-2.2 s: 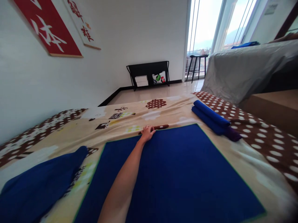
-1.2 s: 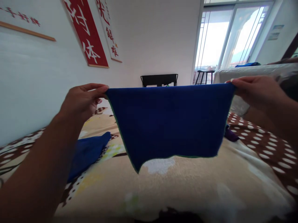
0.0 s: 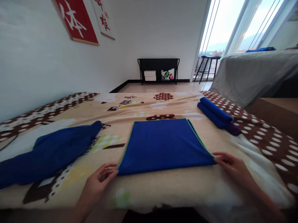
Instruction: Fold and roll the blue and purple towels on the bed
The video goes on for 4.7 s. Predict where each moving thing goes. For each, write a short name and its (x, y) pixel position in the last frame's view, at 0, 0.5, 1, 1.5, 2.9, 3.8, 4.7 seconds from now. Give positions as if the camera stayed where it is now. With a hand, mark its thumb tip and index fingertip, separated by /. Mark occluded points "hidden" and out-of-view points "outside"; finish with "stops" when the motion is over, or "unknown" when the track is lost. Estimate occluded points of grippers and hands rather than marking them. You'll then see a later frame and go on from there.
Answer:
blue towel with green trim: (164, 144) (168, 156) (168, 158) (168, 158) (167, 159) (167, 156) (167, 156)
left hand: (118, 173)/(117, 167) (108, 191)/(106, 184) (108, 186)/(108, 179) (140, 175)/(142, 161) (141, 127)/(138, 127) (145, 134)/(143, 127) (126, 189)/(126, 174)
right hand: (216, 161)/(214, 155) (233, 186)/(231, 176) (232, 182)/(229, 172) (201, 177)/(202, 159) (189, 127)/(191, 127) (190, 130)/(190, 123) (204, 182)/(207, 165)

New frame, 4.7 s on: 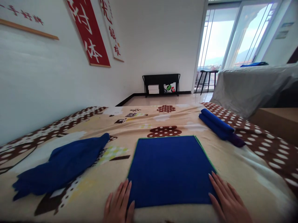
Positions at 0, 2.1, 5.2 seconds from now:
left hand: (131, 202)/(132, 185) (122, 193)/(126, 191) unknown
right hand: (209, 197)/(210, 177) (229, 190)/(227, 186) unknown

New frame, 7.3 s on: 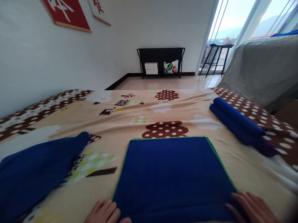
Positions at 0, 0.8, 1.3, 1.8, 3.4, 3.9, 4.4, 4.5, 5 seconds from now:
blue towel with green trim: hidden (172, 178) (172, 179) (172, 178) (170, 177) (171, 182) (174, 181) (173, 185) (172, 180)

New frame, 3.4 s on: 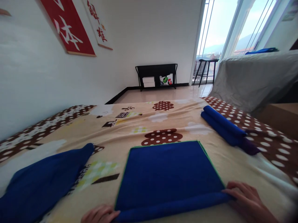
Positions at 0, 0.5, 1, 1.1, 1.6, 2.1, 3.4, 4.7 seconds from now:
right hand: (230, 200)/(223, 191) (219, 191)/(215, 182) (207, 212)/(199, 195) (193, 213)/(185, 197) (189, 195)/(183, 178) (187, 173)/(181, 160) (195, 199)/(183, 183) (207, 173)/(201, 160)

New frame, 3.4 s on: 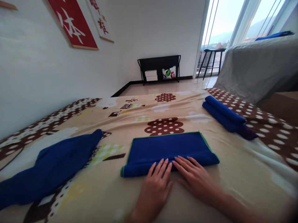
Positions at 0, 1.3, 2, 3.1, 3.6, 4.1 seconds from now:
blue towel with green trim: (169, 155) (168, 156) (167, 158) (167, 156) (167, 148) (167, 146)
left hand: (159, 179)/(164, 165) (135, 161)/(138, 152) (129, 166)/(135, 165) (136, 166)/(139, 155) (150, 151)/(155, 145) (145, 156)/(145, 143)
right hand: (191, 174)/(181, 160) (204, 154)/(199, 143) (207, 156)/(203, 155) (204, 159)/(198, 149) (188, 147)/(182, 143) (197, 149)/(193, 136)

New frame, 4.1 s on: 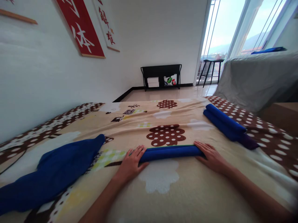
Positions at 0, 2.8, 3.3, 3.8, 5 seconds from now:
blue towel with green trim: (169, 152) (228, 101) (215, 117) (216, 121) (216, 121)
crumpled blue towel: (69, 159) (69, 159) (79, 153) (95, 143) (173, 171)
right hand: (198, 156)/(195, 143) (265, 37)/(263, 60) (226, 120)/(218, 118) (204, 142)/(199, 141) (197, 194)/(194, 186)

